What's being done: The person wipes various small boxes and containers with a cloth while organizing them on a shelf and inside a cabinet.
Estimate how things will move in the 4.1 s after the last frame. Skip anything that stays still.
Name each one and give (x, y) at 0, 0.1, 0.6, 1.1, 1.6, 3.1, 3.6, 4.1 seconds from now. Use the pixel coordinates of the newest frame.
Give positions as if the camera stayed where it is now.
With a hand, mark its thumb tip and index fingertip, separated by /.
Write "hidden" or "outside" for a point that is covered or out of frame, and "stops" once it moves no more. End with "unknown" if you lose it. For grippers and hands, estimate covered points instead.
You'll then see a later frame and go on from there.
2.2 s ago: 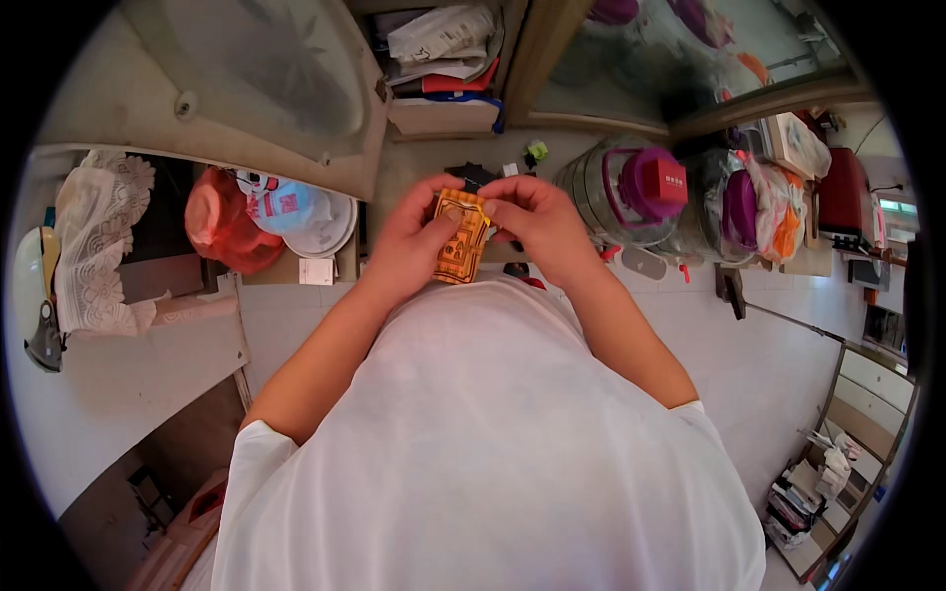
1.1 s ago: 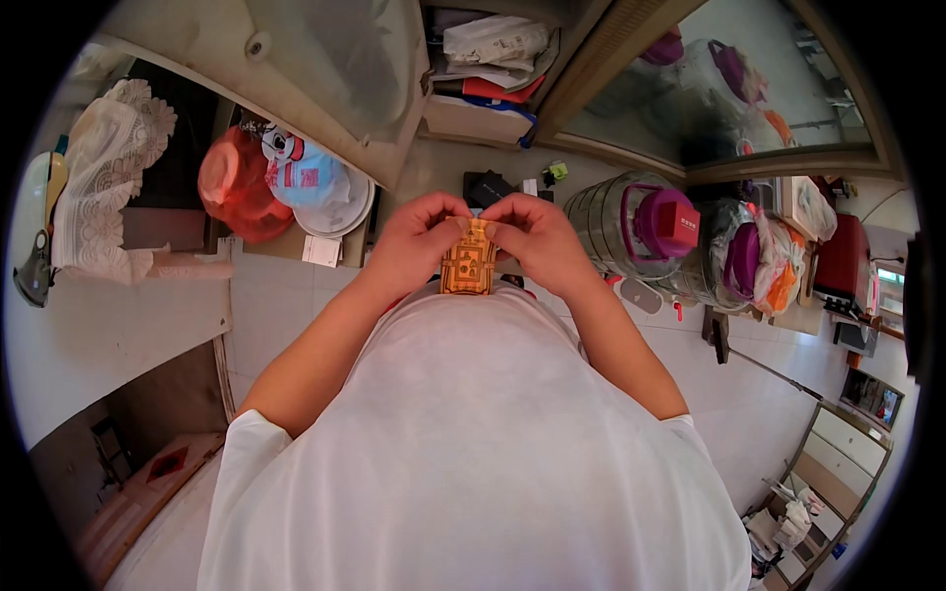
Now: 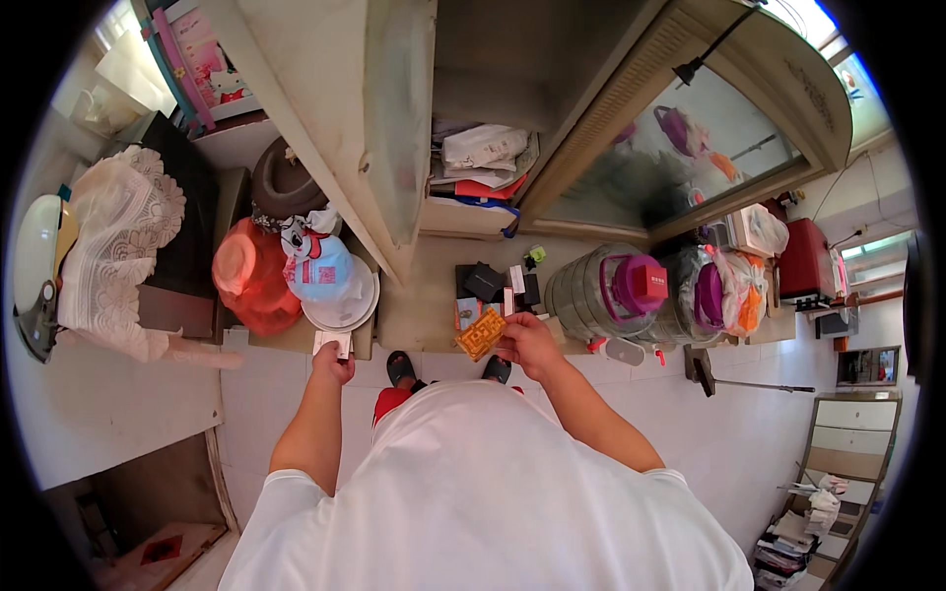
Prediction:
orange patterned flat box: (482, 334) (487, 338) (503, 343) (438, 355) (327, 353) (325, 343) stops
white and pink cloth: (732, 285) (732, 285) (732, 285) (732, 285) (732, 285) (728, 272) (751, 289) (544, 249)
shiny red square box: (508, 301) (508, 301) (508, 301) (508, 301) (508, 301) (522, 297) (504, 295) (601, 236)
left hand: (336, 336)/(338, 338) (336, 334)/(337, 336) (328, 336)/(332, 338) (410, 346)/(408, 341) (319, 355)/(327, 354) (515, 309)/(497, 311) (485, 301)/(471, 304) (531, 281)/(533, 261)
right hand: (502, 323)/(504, 317) (508, 327)/(509, 321) (519, 339)/(519, 333) (452, 345)/(449, 338) (523, 352)/(520, 351) (728, 280)/(741, 273) (762, 296)/(759, 285) (552, 285)/(560, 246)

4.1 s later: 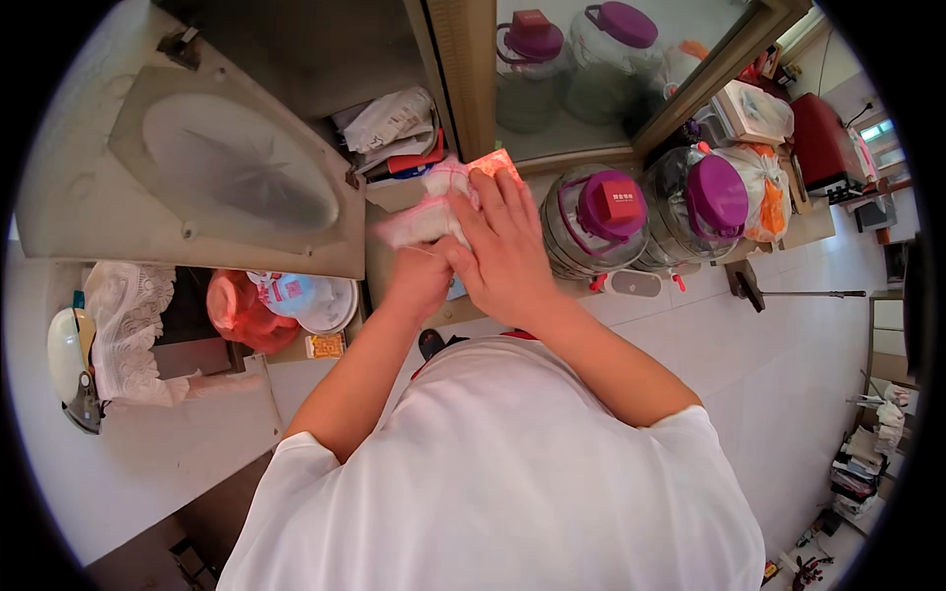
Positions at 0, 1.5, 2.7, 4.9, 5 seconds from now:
white and pink cloth: (430, 208) (437, 194) (486, 261) (570, 308) (570, 308)
shiny red square box: (492, 171) (428, 238) (423, 213) (395, 53) (395, 53)
left hand: (457, 241)/(460, 218) (412, 243)/(430, 240) (414, 243)/(408, 221) (403, 102)/(390, 97) (415, 125)/(405, 119)
right hand: (459, 243)/(454, 198) (467, 170)/(462, 164) (482, 216)/(479, 228) (580, 300)/(570, 297) (580, 300)/(570, 296)

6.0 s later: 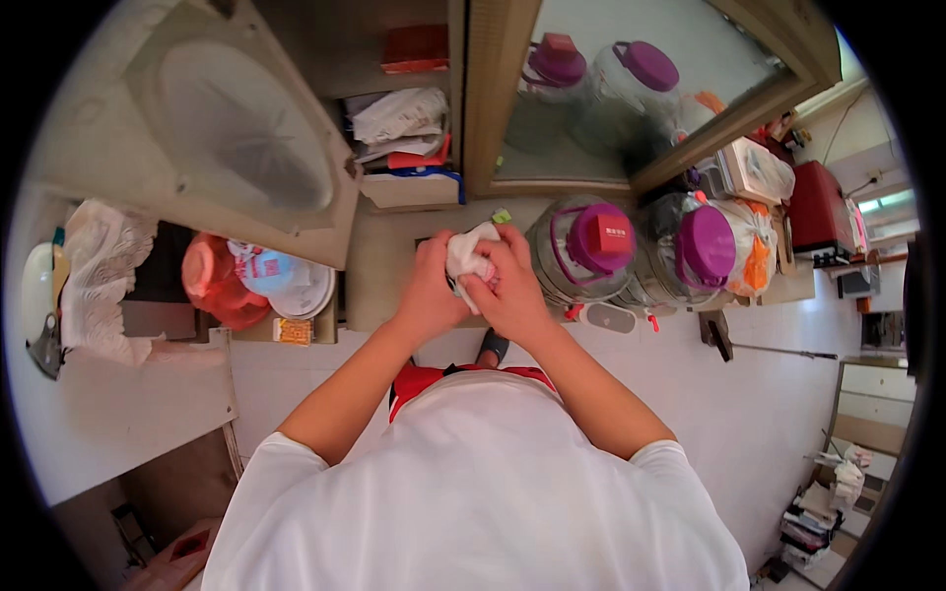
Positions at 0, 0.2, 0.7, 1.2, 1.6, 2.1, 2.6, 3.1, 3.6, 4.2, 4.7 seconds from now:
white and pink cloth: (471, 257) (439, 235) (398, 213) (455, 213) (420, 228) (451, 211) (415, 216) (424, 205) (440, 227) (475, 261) (498, 271)
black box with silver script: (451, 275) (404, 250) (382, 253) (400, 241) (406, 258) (385, 223) (394, 243) (394, 246) (397, 245) (388, 69) (413, 33)
left hand: (476, 286)/(447, 229) (431, 278)/(409, 223) (396, 273)/(388, 227) (403, 266)/(397, 228) (411, 265)/(410, 248) (380, 223)/(392, 212) (386, 230)/(407, 233) (387, 233)/(407, 234) (391, 236)/(408, 236) (381, 80)/(360, 72) (397, 23)/(380, 39)
right hand: (475, 278)/(483, 243) (433, 258)/(446, 212) (405, 224)/(415, 196) (463, 192)/(450, 196) (420, 220)/(417, 219) (451, 203)/(441, 200) (426, 223)/(420, 208) (429, 203)/(423, 189) (449, 213)/(442, 219) (483, 247)/(475, 249) (508, 257)/(500, 256)

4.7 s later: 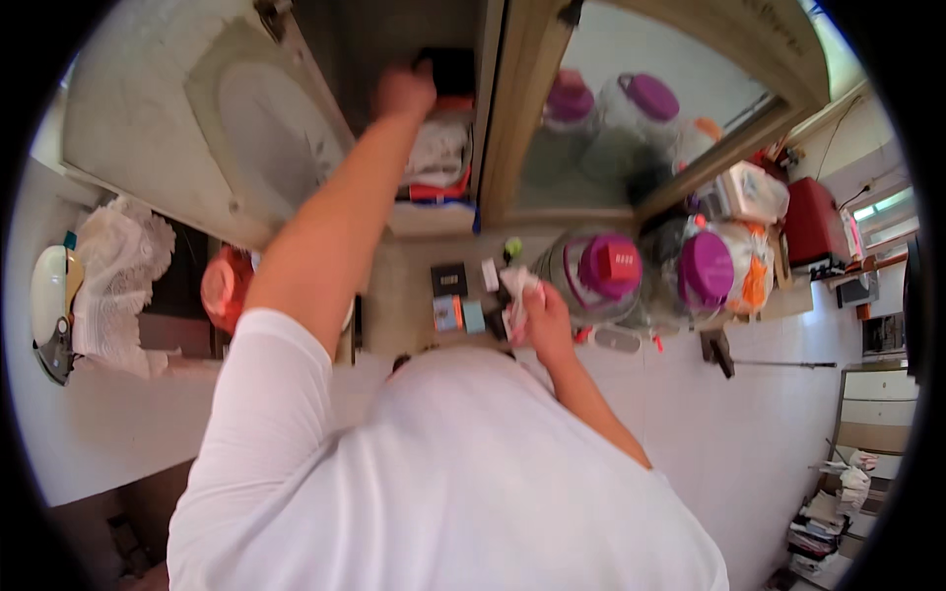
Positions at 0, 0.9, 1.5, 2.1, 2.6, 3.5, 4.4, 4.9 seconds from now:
white and pink cloth: (517, 297) (557, 348) (562, 366) (462, 262) (418, 265) (453, 236) (463, 232) (475, 257)
black box with gold lettering: (449, 279) (449, 279) (452, 268) (440, 280) (436, 281) (429, 282) (426, 279) (418, 262)
left hand: (429, 59)/(411, 72) (460, 305)/(426, 303) (460, 280)/(428, 270) (458, 274)/(443, 257) (442, 287)/(434, 259) (442, 286)/(434, 250) (427, 291)/(417, 249) (404, 266)/(412, 253)
right hand: (527, 283)/(519, 283) (561, 344)/(557, 342) (568, 369)/(567, 361) (478, 275)/(479, 241) (430, 263)/(437, 238) (456, 231)/(459, 217) (461, 235)/(464, 226) (471, 251)/(471, 244)

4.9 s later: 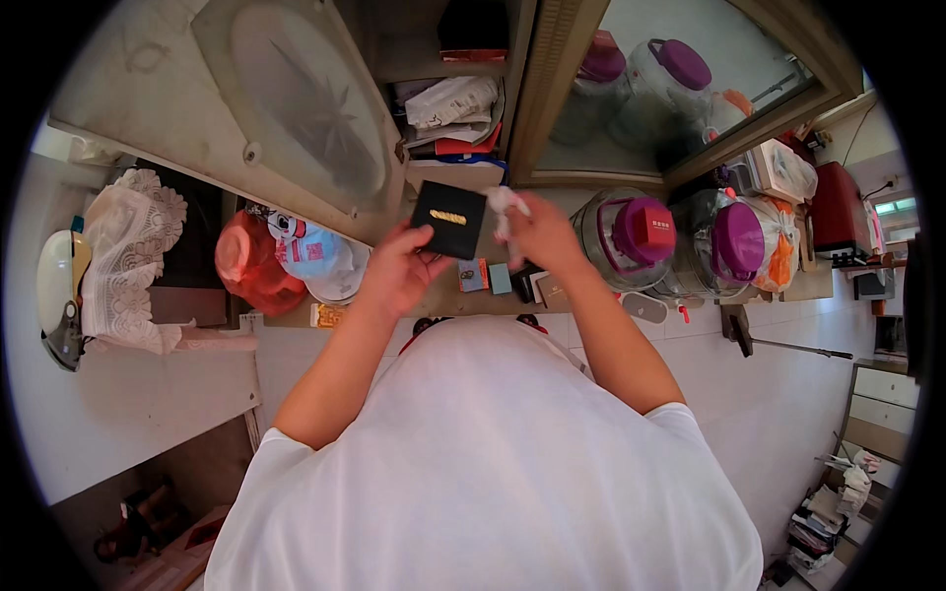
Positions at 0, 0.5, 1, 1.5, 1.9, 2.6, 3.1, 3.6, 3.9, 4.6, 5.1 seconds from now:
white and pink cloth: (506, 216) (487, 208) (478, 211) (468, 226) (526, 202) (496, 204) (493, 212) (456, 236) (497, 209) (488, 244) (500, 250)
black box with gold lettering: (448, 220) (451, 218) (452, 235) (438, 254) (454, 218) (453, 230) (456, 228) (457, 242) (458, 250) (459, 229) (476, 253)
left hand: (430, 226)/(438, 212) (447, 222)/(461, 209) (438, 223)/(465, 217) (433, 228)/(471, 222) (434, 217)/(453, 212) (441, 214)/(461, 215) (450, 212)/(465, 210) (456, 208)/(475, 206) (442, 228)/(456, 231) (464, 229)/(452, 211) (469, 249)/(460, 218)
right hand: (502, 209)/(501, 203) (495, 205)/(497, 185) (493, 202)/(493, 177) (494, 211)/(490, 189) (532, 190)/(520, 178) (516, 194)/(510, 182) (500, 205)/(499, 181) (477, 226)/(484, 190) (517, 193)/(522, 179) (489, 218)/(480, 206) (499, 225)/(497, 211)

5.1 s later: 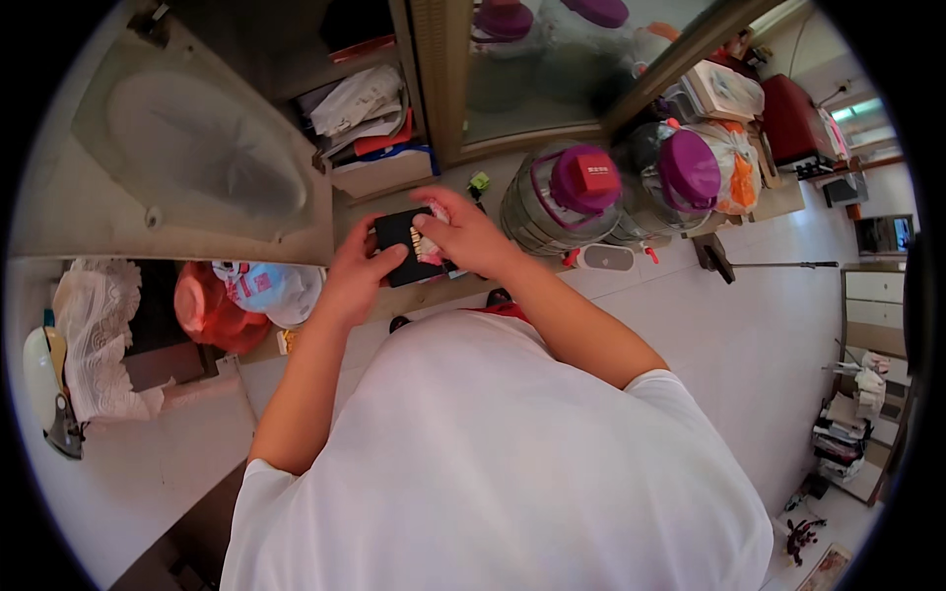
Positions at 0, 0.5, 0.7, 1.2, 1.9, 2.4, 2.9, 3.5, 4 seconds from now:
white and pink cloth: (433, 236) (449, 229) (457, 204) (411, 226) (462, 240) (453, 222) (483, 273) (485, 281) (557, 237)
black box with gold lettering: (409, 245) (415, 221) (405, 220) (389, 232) (387, 220) (340, 130) (303, 79) (292, 70) (293, 62)
left hand: (400, 244)/(387, 215) (405, 234)/(398, 213) (399, 235)/(383, 211) (403, 248)/(387, 218) (373, 225)/(360, 196) (336, 147)/(343, 144) (305, 77)/(305, 83) (273, 80)/(294, 83) (284, 68)/(298, 69)
right hand: (425, 212)/(422, 197) (446, 179)/(434, 189) (467, 160)/(449, 169) (414, 194)/(406, 186) (450, 198)/(441, 202) (437, 173)/(428, 176) (468, 237)/(461, 240) (470, 240)/(464, 246) (558, 212)/(568, 187)

